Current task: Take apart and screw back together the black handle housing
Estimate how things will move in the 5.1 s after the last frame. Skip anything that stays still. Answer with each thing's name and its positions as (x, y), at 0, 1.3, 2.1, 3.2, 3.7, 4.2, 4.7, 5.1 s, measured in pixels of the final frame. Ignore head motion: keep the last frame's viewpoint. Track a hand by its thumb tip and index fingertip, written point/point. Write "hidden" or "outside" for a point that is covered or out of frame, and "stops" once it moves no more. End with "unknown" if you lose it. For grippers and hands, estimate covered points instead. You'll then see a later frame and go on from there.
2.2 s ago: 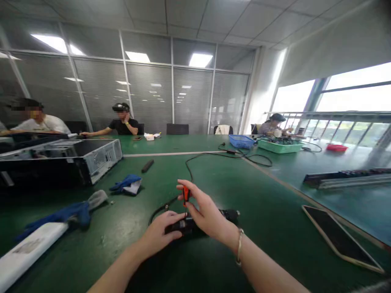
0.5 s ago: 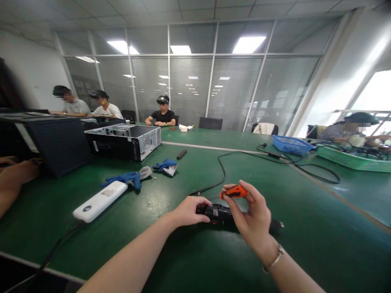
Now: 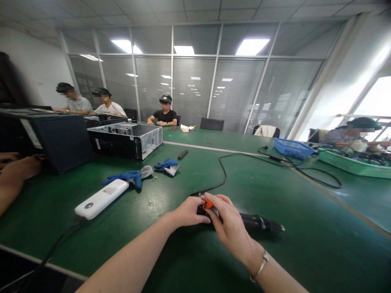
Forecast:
orange and black screwdriver: (208, 205) (209, 206) (206, 206) (233, 239) (233, 239) (233, 239) (227, 234) (225, 236)
corded electric screwdriver body: (246, 222) (247, 221) (248, 221) (243, 221) (246, 218) (259, 198) (330, 204) (333, 204)
black handle housing half: (243, 218) (241, 217) (242, 216) (222, 213) (230, 213) (247, 193) (322, 199) (323, 199)
left hand: (210, 221)/(211, 212) (210, 220)/(214, 210) (209, 219)/(212, 211) (210, 223)/(215, 208) (208, 222)/(214, 208) (221, 237)/(224, 219) (221, 235)/(221, 222) (216, 213)/(216, 216)
right hand: (213, 210)/(205, 196) (212, 211)/(203, 194) (211, 209)/(201, 193) (231, 229)/(221, 212) (251, 227)/(243, 213) (262, 205)/(259, 197) (331, 212)/(334, 217) (332, 210)/(334, 217)

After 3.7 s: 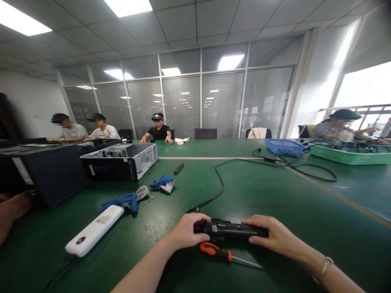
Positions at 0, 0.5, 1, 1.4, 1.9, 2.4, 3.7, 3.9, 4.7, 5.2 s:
corded electric screwdriver body: (235, 233) (250, 208) (322, 203) (324, 203) (323, 206) (323, 206) (282, 203) (277, 202) (231, 215) (225, 217)
black handle housing half: (229, 227) (244, 202) (319, 199) (320, 198) (296, 198) (280, 198) (225, 234) (226, 233) (223, 224) (221, 211)
left hand: (207, 241)/(212, 224) (219, 257)/(221, 236) (220, 254)/(220, 240) (213, 230)/(215, 233) (208, 220)/(209, 229) (207, 220)/(209, 223) (208, 240)/(209, 225) (208, 240)/(209, 225) (209, 235)/(210, 218) (202, 217)/(206, 202)
right hand: (251, 240)/(242, 226) (261, 213)/(257, 205) (330, 211)/(336, 216) (331, 209)/(335, 216) (309, 208)/(314, 209) (292, 209)/(294, 208) unknown

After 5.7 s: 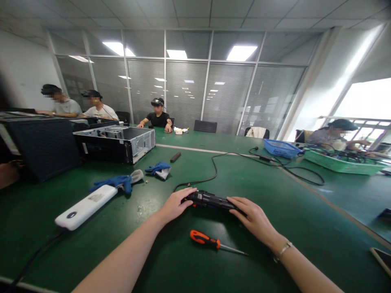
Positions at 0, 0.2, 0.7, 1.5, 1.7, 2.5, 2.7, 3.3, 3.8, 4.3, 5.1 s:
orange and black screwdriver: (214, 242) (214, 242) (214, 242) (214, 242) (214, 242) (214, 242) (214, 242) (203, 236) (231, 214) (217, 218) (221, 213)
corded electric screwdriver body: (219, 206) (218, 206) (215, 206) (215, 206) (215, 207) (216, 209) (217, 211) (220, 216) (214, 219) (230, 219) (217, 222)
black handle housing half: (214, 200) (214, 200) (211, 200) (211, 200) (212, 200) (212, 202) (213, 205) (215, 210) (212, 212) stops
left hand: (192, 202)/(198, 190) (192, 202)/(198, 191) (190, 208)/(192, 189) (190, 207)/(193, 188) (190, 208)/(196, 191) (193, 210)/(196, 198) (194, 214)/(199, 199) (196, 216)/(199, 204) (202, 224)/(204, 210) stops
right hand: (234, 211)/(227, 199) (235, 210)/(228, 199) (232, 210)/(226, 199) (231, 209)/(225, 199) (232, 209)/(225, 199) (230, 212)/(225, 203) (231, 215)/(226, 205) (205, 245)/(201, 236) (227, 221)/(236, 210) (220, 224)/(215, 213) (224, 224)/(222, 206)

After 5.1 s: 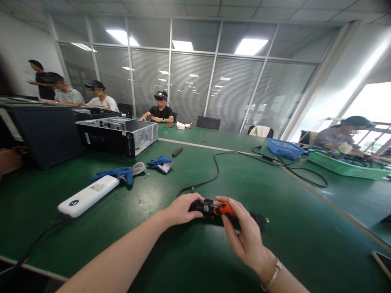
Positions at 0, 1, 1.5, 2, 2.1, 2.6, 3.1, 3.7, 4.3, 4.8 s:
orange and black screwdriver: (223, 209) (223, 213) (225, 211) (226, 212) (226, 210) (239, 204) (237, 199) (226, 196) (228, 199) (230, 201)
corded electric screwdriver body: (219, 217) (225, 217) (224, 218) (231, 221) (231, 220) (226, 218) (226, 220) (224, 221) stops
black handle housing half: (210, 208) (210, 208) (211, 208) (211, 208) (212, 208) (218, 211) stops
left hand: (203, 218)/(206, 204) (203, 218)/(206, 204) (202, 218)/(206, 204) (202, 218)/(205, 204) (203, 218)/(205, 204) (202, 221)/(204, 207) (204, 226)/(207, 210) stops
right hand: (225, 220)/(226, 202) (224, 219)/(226, 205) (225, 218)/(230, 202) (225, 219)/(230, 200) (224, 217)/(229, 200) (237, 213)/(256, 198) (234, 209)/(249, 190) (224, 204)/(231, 184) (227, 207)/(234, 189) (226, 209)/(234, 189)

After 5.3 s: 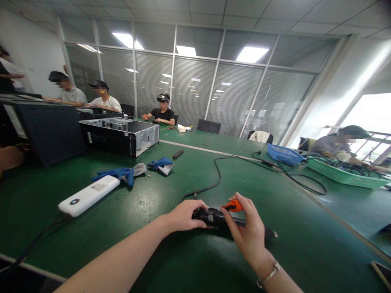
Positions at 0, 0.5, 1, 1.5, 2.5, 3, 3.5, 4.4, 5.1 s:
orange and black screwdriver: (231, 206) (230, 206) (236, 208) (221, 216) (202, 211) (200, 216) stops
corded electric screwdriver body: (224, 224) (225, 224) (226, 225) (231, 229) (240, 228) stops
black handle housing half: (218, 217) (219, 217) (220, 218) (207, 216) (234, 221) (236, 223) stops
right hand: (228, 212)/(236, 194) (230, 211)/(236, 195) (234, 213)/(247, 198) (219, 222)/(227, 212) (204, 219)/(199, 201) (202, 221)/(196, 204) (205, 219)/(198, 204) (206, 220)/(201, 204) (205, 218)/(201, 201)

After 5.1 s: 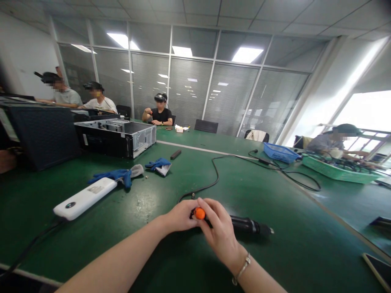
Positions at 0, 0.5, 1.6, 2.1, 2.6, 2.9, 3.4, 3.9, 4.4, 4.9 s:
orange and black screwdriver: (200, 213) (193, 228) (215, 257) stops
corded electric screwdriver body: (237, 225) (233, 223) (235, 219) (303, 204) (315, 205) (314, 207) (321, 214) (321, 214) (321, 214) (307, 213)
black handle housing half: (235, 221) (223, 216) (224, 214) (295, 202) (311, 205) (310, 205) (292, 202) (256, 201) (220, 225) (220, 226)
left hand: (201, 223)/(206, 214) (202, 223)/(207, 212) (204, 218)/(205, 200) (202, 220)/(202, 211) (200, 219)/(201, 215) (200, 219)/(201, 215) (200, 219)/(202, 214) (201, 217)/(205, 205) (203, 234)/(206, 217) (203, 235)/(205, 217)
right hand: (202, 217)/(198, 200) (202, 240)/(189, 223) (243, 228)/(235, 213) (302, 214)/(307, 221) (320, 216)/(325, 224) (321, 216)/(326, 222) (300, 212)/(307, 214) (268, 212)/(266, 206) (260, 209)/(260, 199) (306, 218)/(306, 216)

